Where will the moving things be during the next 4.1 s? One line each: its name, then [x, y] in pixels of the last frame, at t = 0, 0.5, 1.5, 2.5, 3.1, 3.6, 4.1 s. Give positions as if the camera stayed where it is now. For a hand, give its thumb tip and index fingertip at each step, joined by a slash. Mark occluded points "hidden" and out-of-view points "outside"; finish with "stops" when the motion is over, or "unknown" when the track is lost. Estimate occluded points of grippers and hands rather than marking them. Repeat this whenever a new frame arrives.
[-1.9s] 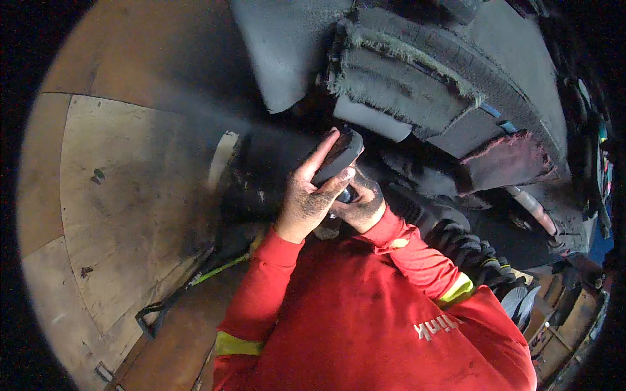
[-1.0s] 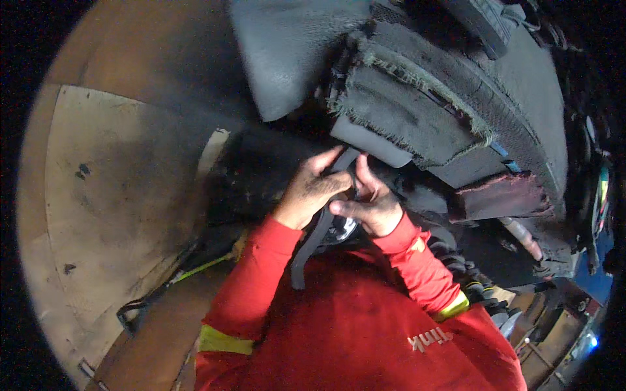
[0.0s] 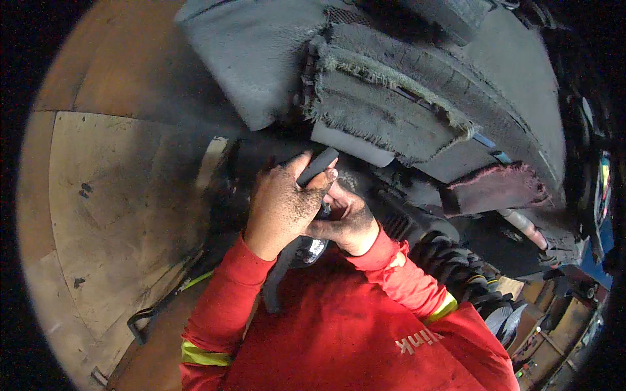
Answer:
black rubber flip-flop: [305, 225] [330, 199] [318, 205] [316, 192] [331, 189] [327, 185] [334, 182]
left hand: [333, 172]/[324, 161] [342, 181]/[341, 154] [350, 157]/[336, 154] [325, 171]/[313, 153] [343, 177]/[339, 158] [340, 173]/[333, 155] [347, 173]/[331, 157]
right hand: [303, 237]/[299, 181] [332, 216]/[345, 163] [313, 210]/[320, 168] [298, 219]/[312, 175] [328, 215]/[336, 169] [320, 211]/[325, 169] [318, 212]/[327, 172]

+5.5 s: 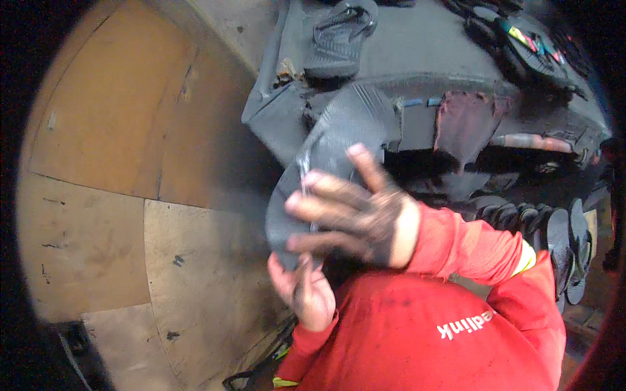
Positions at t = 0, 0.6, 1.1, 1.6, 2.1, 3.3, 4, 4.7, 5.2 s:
black rubber flip-flop: [328, 171] [403, 192] [397, 227] [380, 195] [383, 192] [344, 236] [377, 207] [370, 203] [369, 198]
left hand: [305, 258]/[279, 245] [366, 226]/[381, 221] [355, 214]/[351, 208] [361, 188]/[351, 182] [362, 182]/[352, 179] [331, 305]/[313, 303] [337, 219]/[331, 205] [374, 187]/[359, 185] [369, 187]/[354, 185]
right hand: [346, 231]/[313, 221] [421, 232]/[429, 185] [419, 270]/[421, 205] [381, 219]/[376, 191] [390, 216]/[378, 184] [369, 252]/[332, 258] [429, 201]/[418, 193] [392, 210]/[378, 215] [394, 194]/[382, 197]

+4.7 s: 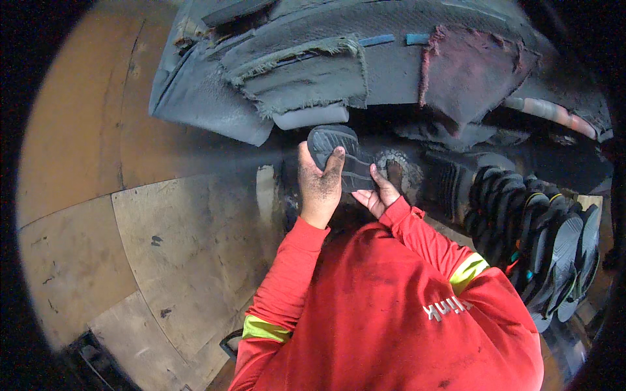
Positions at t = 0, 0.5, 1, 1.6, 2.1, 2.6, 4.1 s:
black rubber flip-flop: [344, 161] [341, 157] [345, 151] [309, 169] [315, 165] [304, 177] [353, 162]
left hand: [342, 149]/[325, 145] [333, 151]/[315, 148] [323, 159]/[307, 151] [288, 195]/[267, 181] [304, 193]/[279, 176] [295, 213]/[266, 191] [312, 142]/[331, 136]
right hand: [374, 166]/[360, 169] [377, 147]/[364, 149] [395, 130]/[388, 127] [361, 124]/[346, 119] [368, 121]/[347, 121] [358, 129]/[337, 129] [349, 199]/[366, 157]

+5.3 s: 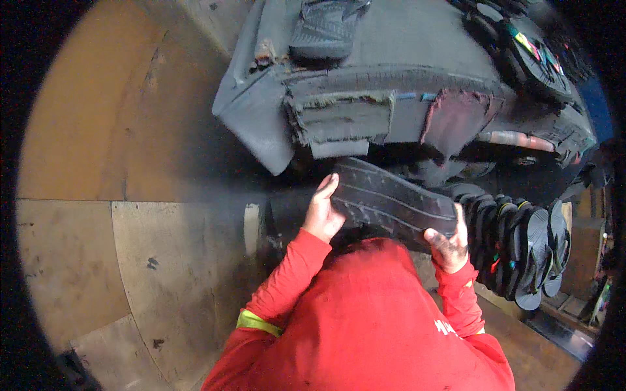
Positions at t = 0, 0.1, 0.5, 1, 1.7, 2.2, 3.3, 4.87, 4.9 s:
black rubber flip-flop: [393, 203] [400, 204] [380, 195] [355, 182] [335, 186] [317, 216] [365, 183] [326, 213] [326, 213]
left hand: [336, 176]/[344, 172] [343, 178]/[349, 173] [358, 197]/[352, 182] [346, 183]/[333, 179] [325, 201]/[307, 189] [301, 252]/[277, 232] [323, 176]/[335, 170] [298, 251]/[277, 240] [298, 247]/[272, 236]
right hand: [429, 233]/[436, 202] [443, 235]/[447, 204] [424, 196]/[411, 188] [391, 176]/[383, 172] [376, 159]/[365, 154] [359, 176]/[344, 165] [375, 203]/[379, 171] [349, 185]/[351, 166] [348, 184]/[351, 165]

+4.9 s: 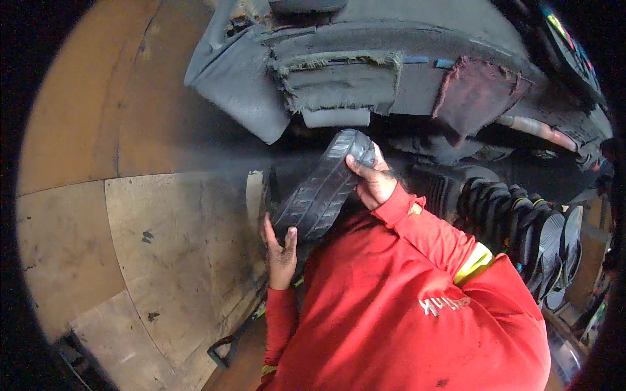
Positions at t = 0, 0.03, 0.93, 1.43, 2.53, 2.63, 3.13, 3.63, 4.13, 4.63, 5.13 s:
black rubber flip-flop: [323, 188] [323, 187] [308, 185] [346, 183] [350, 183] [351, 183] [354, 193] [349, 172] [342, 165] [344, 159] [359, 152]
left hand: [291, 227]/[271, 213] [291, 223]/[265, 210] [337, 148]/[323, 150] [341, 158]/[335, 150] [325, 149]/[337, 146] [326, 145]/[338, 141] [346, 160]/[354, 155] [350, 143]/[350, 140] [349, 142]/[342, 142] [351, 144]/[345, 144] [347, 147]/[342, 137]
right hand: [349, 158]/[353, 137] [348, 158]/[354, 136] [350, 143]/[335, 139] [352, 152]/[342, 147] [343, 159]/[342, 141] [345, 156]/[345, 138] [362, 171]/[353, 152] [342, 201]/[357, 144] [335, 199]/[344, 147] [350, 189]/[348, 145] [360, 177]/[347, 142]

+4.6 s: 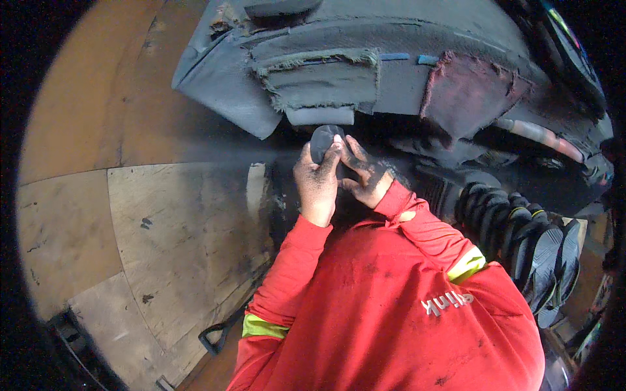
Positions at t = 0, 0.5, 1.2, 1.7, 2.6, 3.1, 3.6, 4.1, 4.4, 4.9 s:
black rubber flip-flop: [333, 156] [348, 151] [344, 168] [362, 181] [372, 190] [375, 196] [358, 184] [358, 180] [381, 203] [363, 183]
left hand: [337, 143]/[333, 142] [335, 145]/[331, 135] [291, 169]/[293, 161] [305, 136]/[317, 132] [322, 136]/[332, 133] [323, 162]/[334, 156] [313, 154]/[315, 145] [318, 142]/[329, 138] [312, 157]/[336, 158] [325, 163]/[324, 157]
right hand: [340, 187]/[338, 143] [349, 175]/[337, 140] [385, 175]/[387, 149] [394, 220]/[405, 166] [393, 242]/[423, 198] [424, 232]/[432, 200] [389, 228]/[395, 196] [378, 232]/[384, 209] [422, 236]/[415, 230] [361, 221]/[374, 170]

